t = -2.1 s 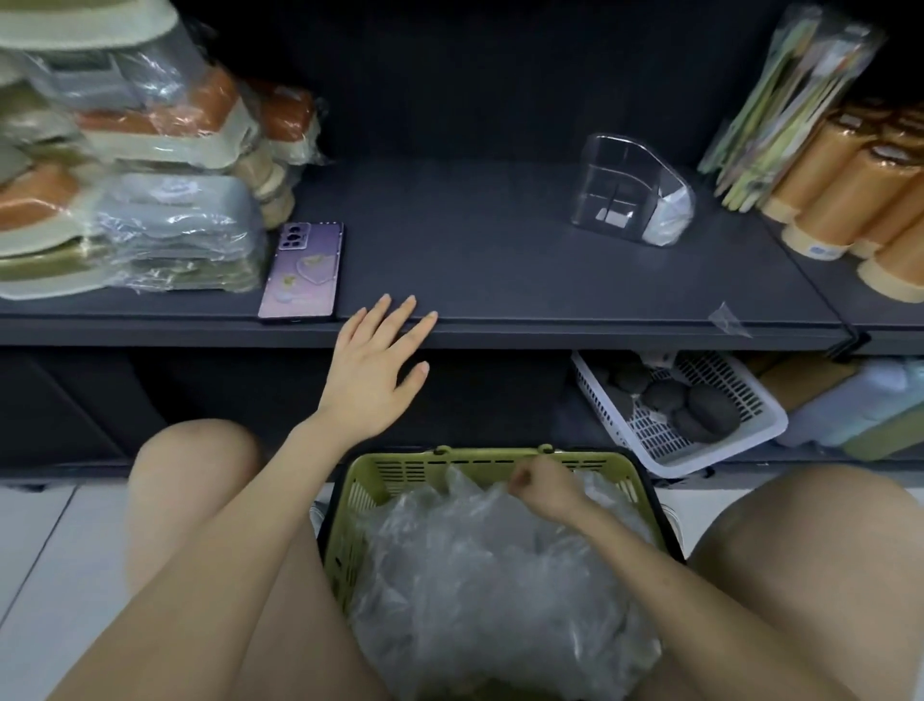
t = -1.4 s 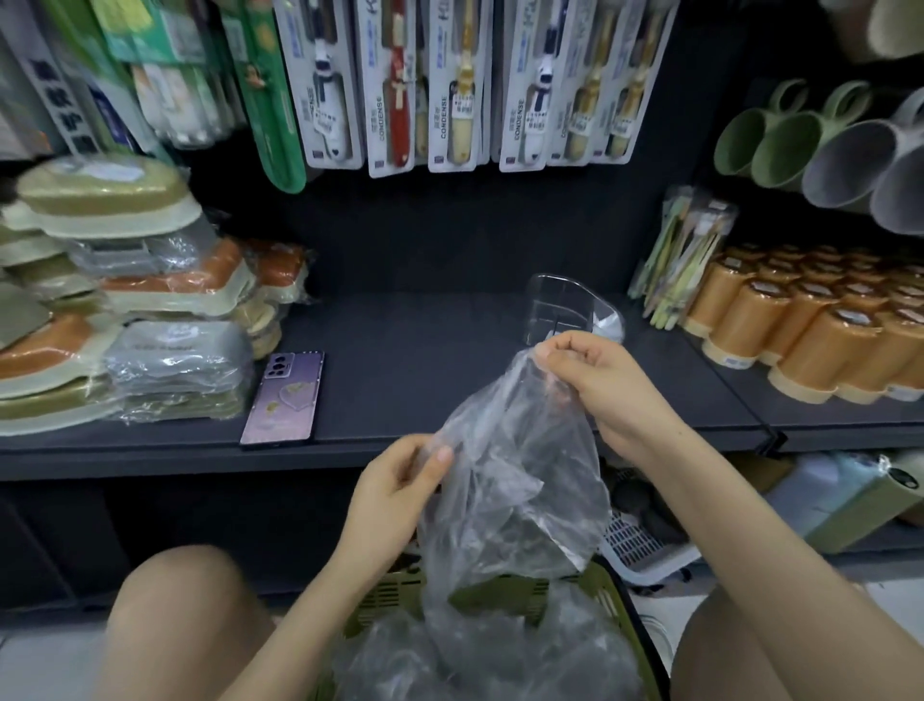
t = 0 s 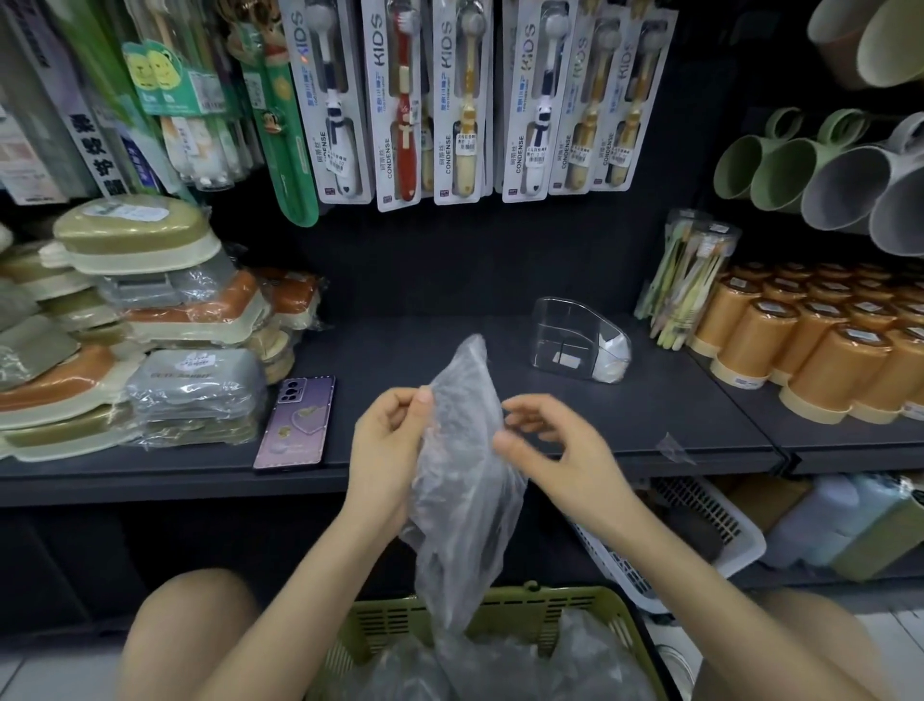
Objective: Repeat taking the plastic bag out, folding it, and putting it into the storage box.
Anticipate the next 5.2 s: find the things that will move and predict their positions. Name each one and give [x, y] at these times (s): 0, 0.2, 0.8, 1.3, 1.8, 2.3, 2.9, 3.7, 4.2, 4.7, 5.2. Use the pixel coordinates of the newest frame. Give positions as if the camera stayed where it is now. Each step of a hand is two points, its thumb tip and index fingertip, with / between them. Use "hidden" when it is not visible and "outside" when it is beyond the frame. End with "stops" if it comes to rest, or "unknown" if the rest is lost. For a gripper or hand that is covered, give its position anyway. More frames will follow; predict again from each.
translucent plastic bag: [462, 484] [449, 506] [467, 540] [483, 542] [494, 498] [493, 525] [441, 449] [405, 443] [416, 463] [437, 442] [464, 409]
left hand: [428, 389]/[439, 404] [403, 368]/[421, 398] [446, 401]/[427, 442] [491, 465]/[481, 441] [388, 415]/[396, 427] [509, 410]/[502, 403] [371, 332]/[378, 345] [300, 339]/[307, 344] [314, 361]/[330, 365] [333, 345]/[346, 351] [367, 343]/[377, 363]
right hand: [487, 437]/[494, 411] [460, 467]/[469, 418] [462, 453]/[478, 387] [514, 413]/[506, 416] [599, 413]/[600, 437] [504, 392]/[506, 407] [500, 471]/[519, 381] [544, 446]/[564, 445] [567, 431]/[603, 453] [594, 385]/[616, 411] [549, 349]/[572, 322]

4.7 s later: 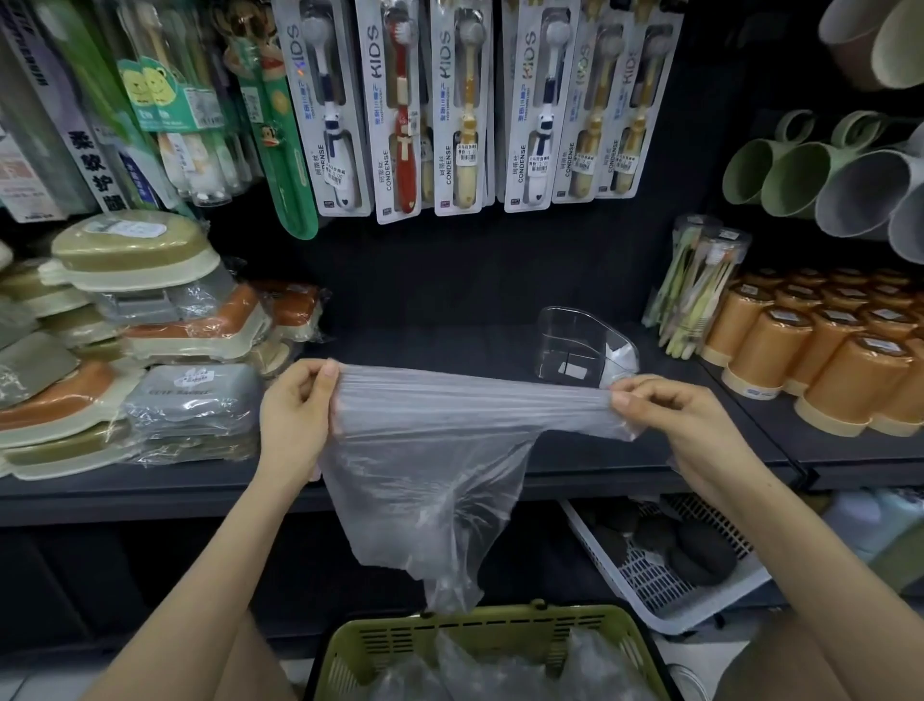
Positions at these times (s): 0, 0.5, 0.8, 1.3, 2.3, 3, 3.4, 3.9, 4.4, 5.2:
translucent plastic bag: [437, 463] [467, 425] [481, 413] [472, 415] [489, 409] [511, 427] [511, 423] [502, 423] [498, 418] [485, 438]
left hand: [331, 361]/[344, 367] [368, 356]/[378, 376] [373, 341]/[379, 379] [411, 432]/[411, 438] [376, 432]/[367, 418] [464, 446]/[449, 414] [482, 452]/[460, 416] [469, 417]/[455, 388] [460, 463]/[449, 420] [409, 387]/[409, 381]
right hand: [601, 402]/[624, 429] [553, 364]/[577, 334] [497, 425]/[514, 388] [499, 430]/[510, 396] [596, 453]/[598, 438] [568, 396]/[569, 379] [565, 372]/[570, 352] [527, 419]/[533, 392] [467, 484]/[472, 468] [534, 357]/[540, 348]

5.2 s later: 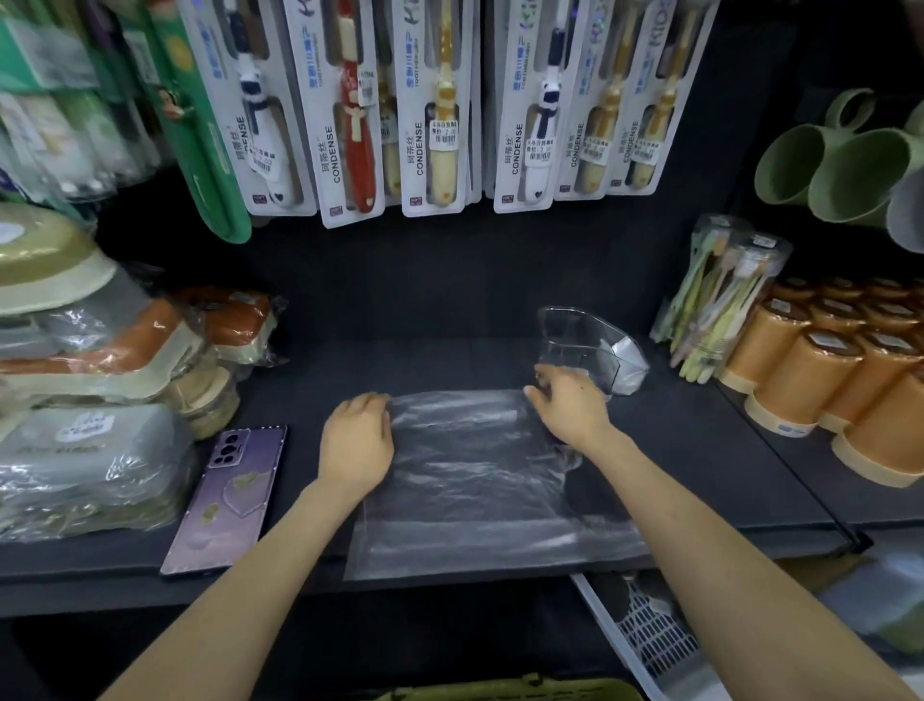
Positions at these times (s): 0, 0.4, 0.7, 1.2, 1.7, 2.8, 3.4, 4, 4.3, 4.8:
translucent plastic bag: [469, 484] [477, 493] [484, 494] [489, 490] [497, 488] [478, 515] [467, 488] stops
left hand: [377, 422]/[379, 413] [417, 418]/[407, 395] [425, 418]/[410, 389] [444, 423]/[431, 378] [461, 418]/[443, 377] [367, 525]/[417, 522] [382, 471]/[358, 434] [432, 498]/[419, 429] [432, 499]/[415, 430] [443, 501]/[422, 433]
right hand: [528, 385]/[535, 372] [541, 400]/[545, 404] [573, 409]/[583, 409] [551, 381]/[555, 385] [576, 410]/[577, 397] [543, 547]/[548, 567] [502, 453]/[508, 473] [498, 440]/[495, 456] [495, 440]/[492, 450] [481, 506]/[475, 452]

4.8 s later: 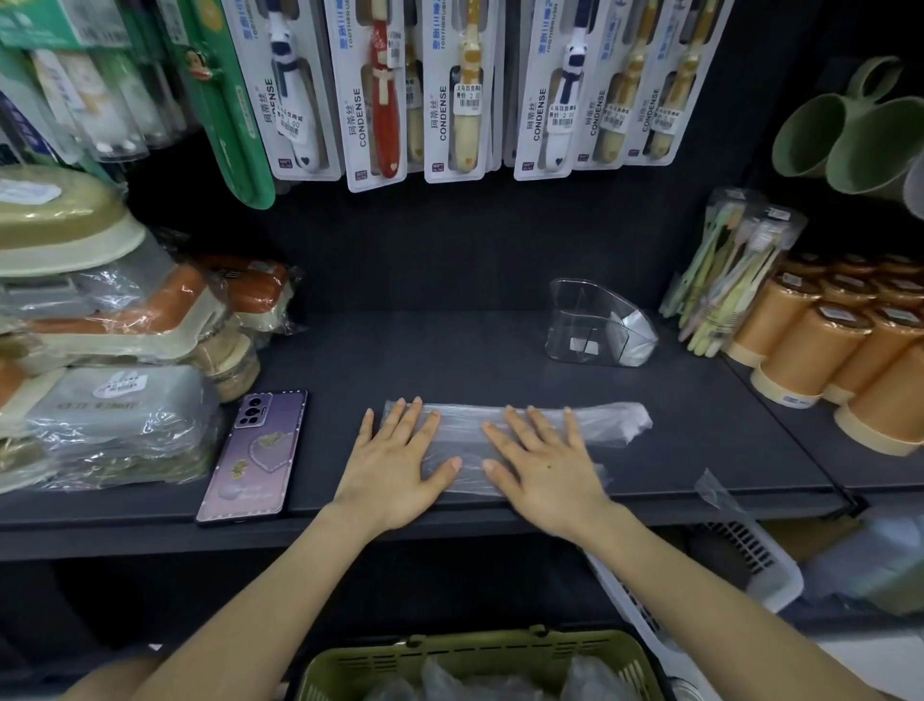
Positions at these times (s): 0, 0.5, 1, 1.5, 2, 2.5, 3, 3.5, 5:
translucent plastic bag: [484, 448] [502, 451] [494, 432] [485, 425] [502, 424] [505, 424] [516, 426] [521, 448] [477, 439]
left hand: [460, 458]/[437, 398] [461, 461]/[432, 398] [431, 454]/[428, 439] [404, 404]/[404, 422] [458, 408]/[448, 389] [472, 427]/[448, 383] [475, 428]/[449, 383] [467, 430]/[448, 374] [444, 397]/[439, 387]
right hand: [497, 462]/[488, 416] [537, 498]/[534, 478] [541, 428]/[543, 441] [527, 405]/[535, 422] [526, 403]/[532, 420] [537, 388]/[533, 376] [566, 434]/[549, 397] [590, 461]/[608, 473] [511, 454]/[518, 466]

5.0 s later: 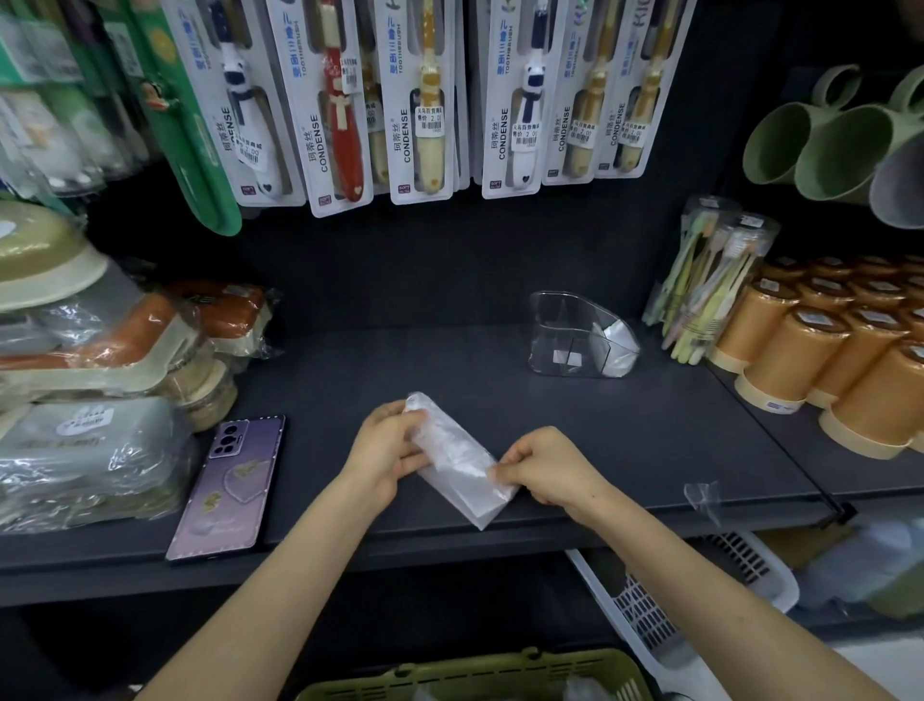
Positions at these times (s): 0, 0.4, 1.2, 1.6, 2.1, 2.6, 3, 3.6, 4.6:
translucent plastic bag: [459, 460] [464, 476] [461, 467] [473, 466] [472, 463] [491, 450] [493, 475] [521, 465] [631, 394]
left hand: [424, 417]/[421, 407] [459, 444]/[467, 417] [435, 467]/[435, 420] [439, 462]/[434, 422] [473, 450]/[476, 418] [482, 463]/[487, 451] [461, 426]/[484, 449] [516, 485]/[513, 459] [576, 351]/[523, 285]
right hand: [493, 474]/[501, 486] [495, 476]/[511, 479] [496, 476]/[493, 426] [537, 459]/[551, 489] [528, 436]/[537, 435] [500, 451]/[497, 440] [516, 448]/[504, 439] [534, 425]/[533, 429] [652, 375]/[657, 378]

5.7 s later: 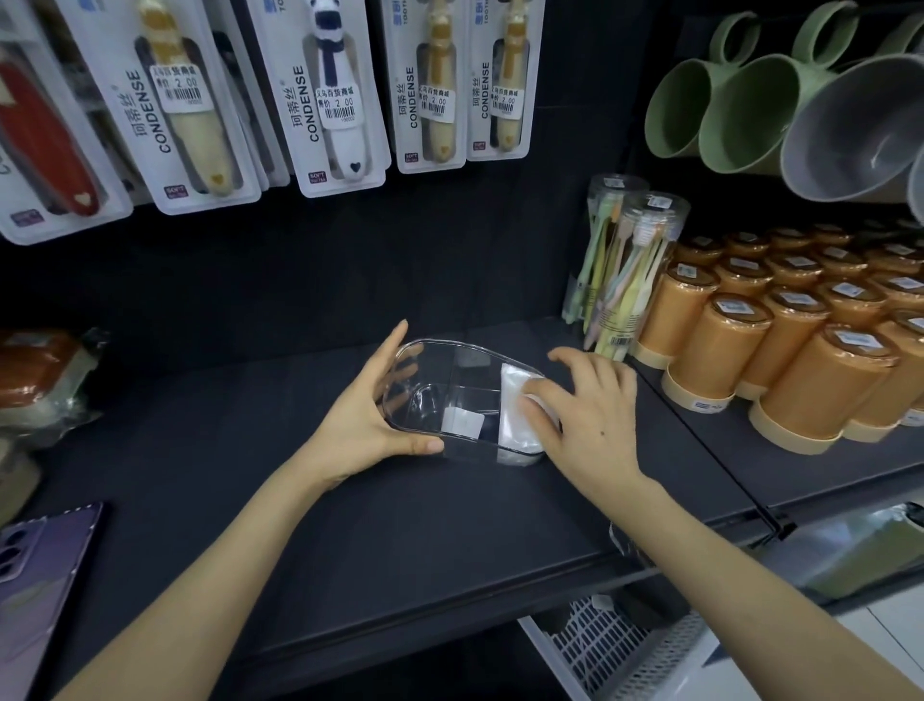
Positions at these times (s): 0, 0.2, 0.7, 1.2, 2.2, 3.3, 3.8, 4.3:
translucent plastic bag: [520, 409] [520, 412] [521, 424] [524, 426] [536, 369] stops
clear plastic storage box: [466, 400] [467, 401] [468, 406] [472, 408] [490, 358] [477, 378] stops
left hand: [442, 451]/[411, 325] [444, 452]/[411, 324] [452, 459]/[419, 325] [446, 453]/[418, 323] [476, 377]/[426, 306] outside/[222, 646] outside/[237, 677] outside/[180, 627]
right hand: [533, 391]/[533, 392] [520, 411]/[520, 402] [496, 447]/[509, 398] [513, 426]/[516, 390] [580, 471]/[587, 464] outside outside outside

